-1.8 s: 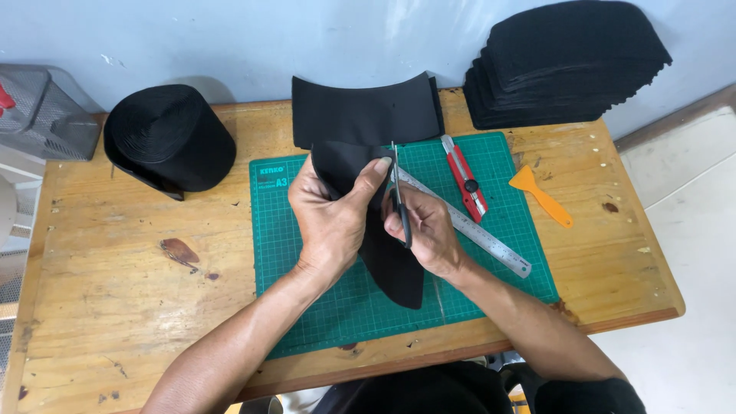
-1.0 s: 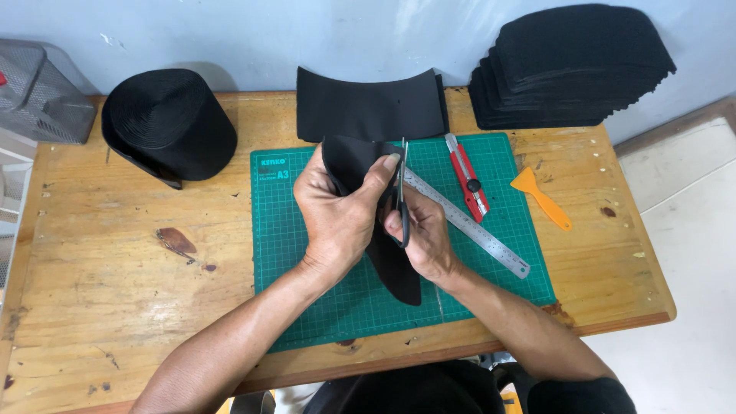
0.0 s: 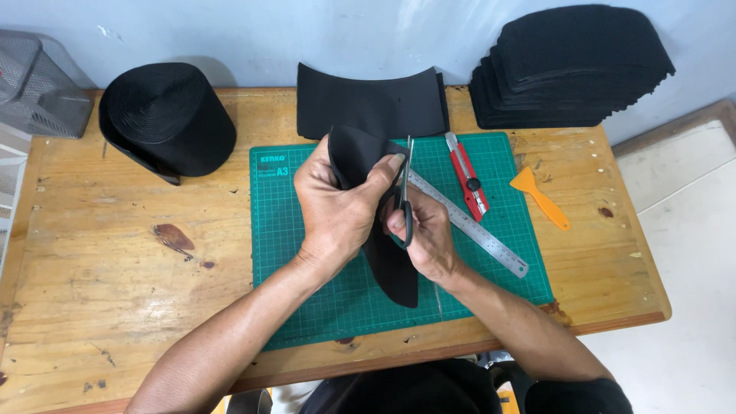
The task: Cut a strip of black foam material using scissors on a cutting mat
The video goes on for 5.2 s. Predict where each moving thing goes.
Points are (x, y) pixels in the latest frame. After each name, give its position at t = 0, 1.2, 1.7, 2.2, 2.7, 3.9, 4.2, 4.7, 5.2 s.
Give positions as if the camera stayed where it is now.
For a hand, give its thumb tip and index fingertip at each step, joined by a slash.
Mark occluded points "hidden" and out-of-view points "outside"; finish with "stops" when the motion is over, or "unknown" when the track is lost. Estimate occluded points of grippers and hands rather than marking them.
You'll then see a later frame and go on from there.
black foam strip: (378, 219) (351, 214) (340, 212) (332, 211) (328, 211) (326, 212) (322, 211) (317, 210) (314, 205)
left hand: (392, 158)/(374, 159) (390, 159)/(381, 146) (385, 163)/(379, 144) (379, 166)/(373, 147) (375, 169)/(373, 149) (375, 172)/(369, 153) (372, 172)/(366, 154) (366, 175)/(364, 153) (366, 162)/(359, 143)
right hand: (389, 212)/(384, 225) (391, 217)/(384, 229) (390, 222)/(386, 234) (390, 228)/(386, 239) (389, 228)/(385, 239) (391, 227)/(388, 243) (389, 230)/(390, 244) (390, 232)/(398, 247) (393, 217)/(405, 238)

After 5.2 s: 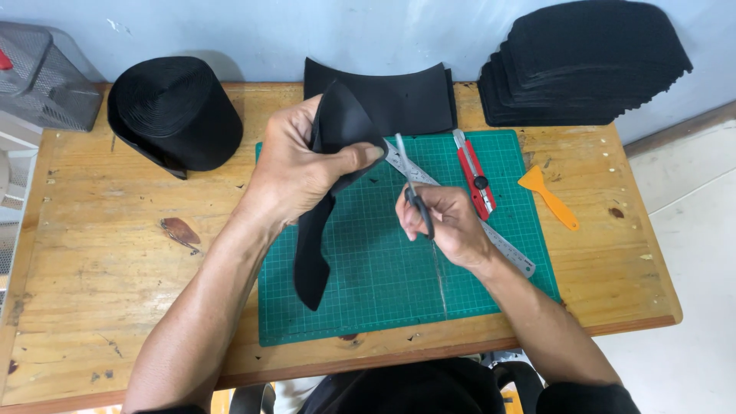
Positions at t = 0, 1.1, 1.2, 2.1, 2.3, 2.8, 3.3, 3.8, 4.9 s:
black foam strip: (320, 199) (383, 218) (386, 221) (367, 256) (342, 239) (364, 111) (334, 148) (304, 130) (290, 84)
black-handled scissors: (413, 190) (417, 181) (432, 173) (435, 160) (450, 146) (455, 144) (442, 156) (415, 184) (411, 179)
left hand: (373, 157)/(366, 137) (396, 141)/(385, 144) (400, 144)/(389, 146) (424, 197)/(423, 193) (373, 122)/(416, 170) (409, 171)/(410, 149) (409, 155)/(405, 153) (390, 137)/(372, 122) (391, 147)/(365, 128)
right hand: (400, 213)/(411, 235) (398, 199)/(406, 205) (410, 186)/(410, 201) (416, 184)/(441, 155) (426, 173)/(449, 151) (425, 171)/(452, 153) (419, 179)/(434, 161) (398, 205)/(408, 218) (392, 200)/(403, 215)

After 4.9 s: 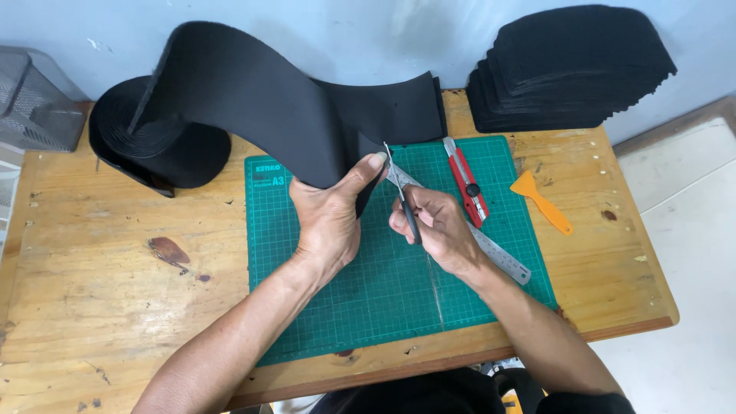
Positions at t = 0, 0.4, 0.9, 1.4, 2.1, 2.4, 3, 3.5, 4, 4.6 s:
left hand: (381, 161)/(354, 143) (379, 160)/(352, 142) (380, 162)/(354, 143) (379, 161)/(352, 142) (380, 164)/(355, 145) (379, 159)/(352, 144) (387, 168)/(368, 165) (385, 166)/(369, 170) (387, 170)/(375, 176) (395, 175)/(386, 183)
right hand: (384, 215)/(395, 229) (381, 214)/(392, 230) (388, 216)/(397, 232) (385, 214)/(397, 232) (381, 217)/(392, 232) (384, 216)/(392, 233) (389, 220)/(386, 233) (391, 219)/(389, 232) (388, 222)/(384, 232) (382, 222)/(377, 235)

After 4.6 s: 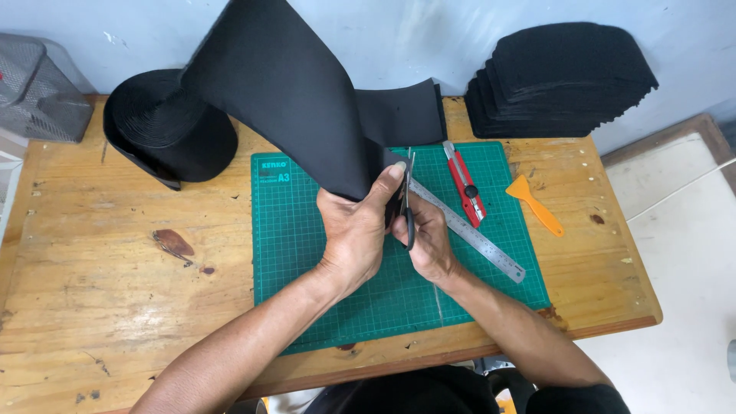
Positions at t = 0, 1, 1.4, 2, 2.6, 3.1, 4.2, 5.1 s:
black foam strip: (304, 101) (308, 100) (320, 100) (321, 94) (327, 83) (335, 79) (347, 78) (352, 75)
left hand: (403, 171)/(394, 179) (405, 176)/(394, 176) (406, 176)/(395, 180) (408, 174)/(399, 185) (399, 167)/(392, 166) (400, 167)/(388, 153) (394, 166)/(380, 142) (391, 164)/(378, 143)
right hand: (390, 216)/(382, 230) (395, 216)/(389, 227) (399, 218)/(394, 226) (405, 221)/(392, 226) (403, 215)/(392, 227) (402, 216)/(397, 230) stops

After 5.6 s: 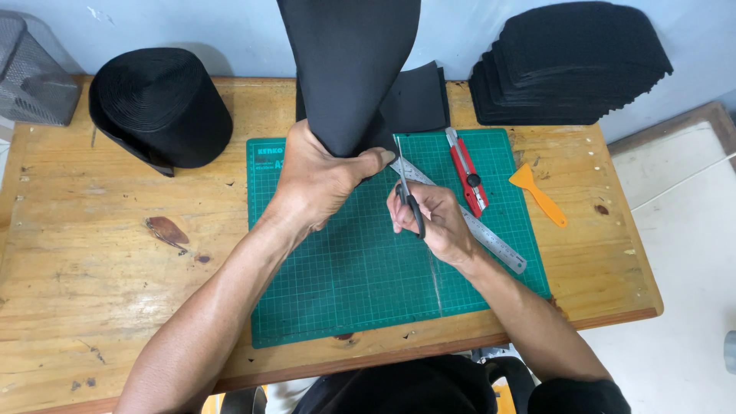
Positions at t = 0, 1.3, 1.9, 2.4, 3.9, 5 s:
black foam strip: (351, 58) (283, 57) (284, 61) (288, 60) (300, 65) (318, 60)
left hand: (379, 154)/(368, 134) (392, 138)/(367, 117) (388, 141)/(364, 120) (389, 140)/(367, 117) (400, 144)/(380, 128) (400, 143)/(382, 130)

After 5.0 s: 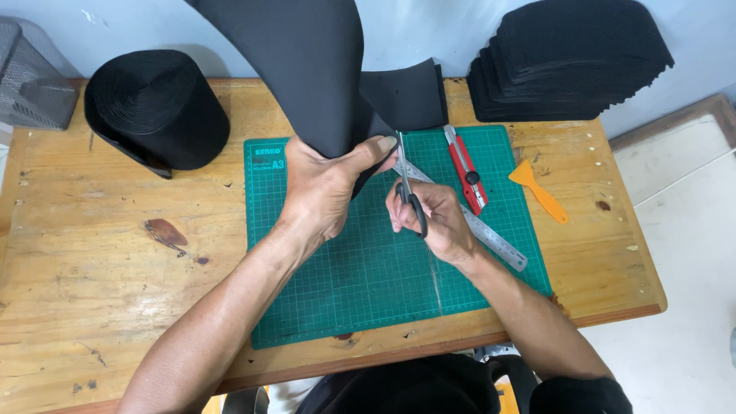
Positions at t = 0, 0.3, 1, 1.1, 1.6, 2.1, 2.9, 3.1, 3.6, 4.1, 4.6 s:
black foam strip: (311, 58) (318, 57) (320, 58) (320, 58) (325, 59) (328, 58) (335, 60) (337, 59) (324, 58) (231, 44) (371, 116)
black-handled scissors: (407, 186) (404, 187) (404, 187) (406, 187) (407, 186) (404, 186) (400, 189) (399, 189) (404, 181) (426, 172) (462, 147)
left hand: (395, 140)/(377, 127) (391, 140)/(374, 129) (394, 141)/(377, 135) (394, 143)/(377, 136) (393, 144)/(378, 134) (391, 147)/(376, 135) (378, 150)/(372, 135) (376, 152)/(370, 136) (371, 139)/(364, 127) (372, 117)/(348, 99) (419, 178)/(403, 153)
right hand: (395, 209)/(397, 226) (393, 211)/(397, 230) (396, 212)/(396, 230) (397, 213)/(396, 229) (396, 211)/(398, 226) (392, 210)/(400, 227) (388, 215)/(398, 231) (386, 214)/(397, 232) (391, 202)/(399, 220) (413, 192)/(410, 211) (431, 167)/(457, 147)

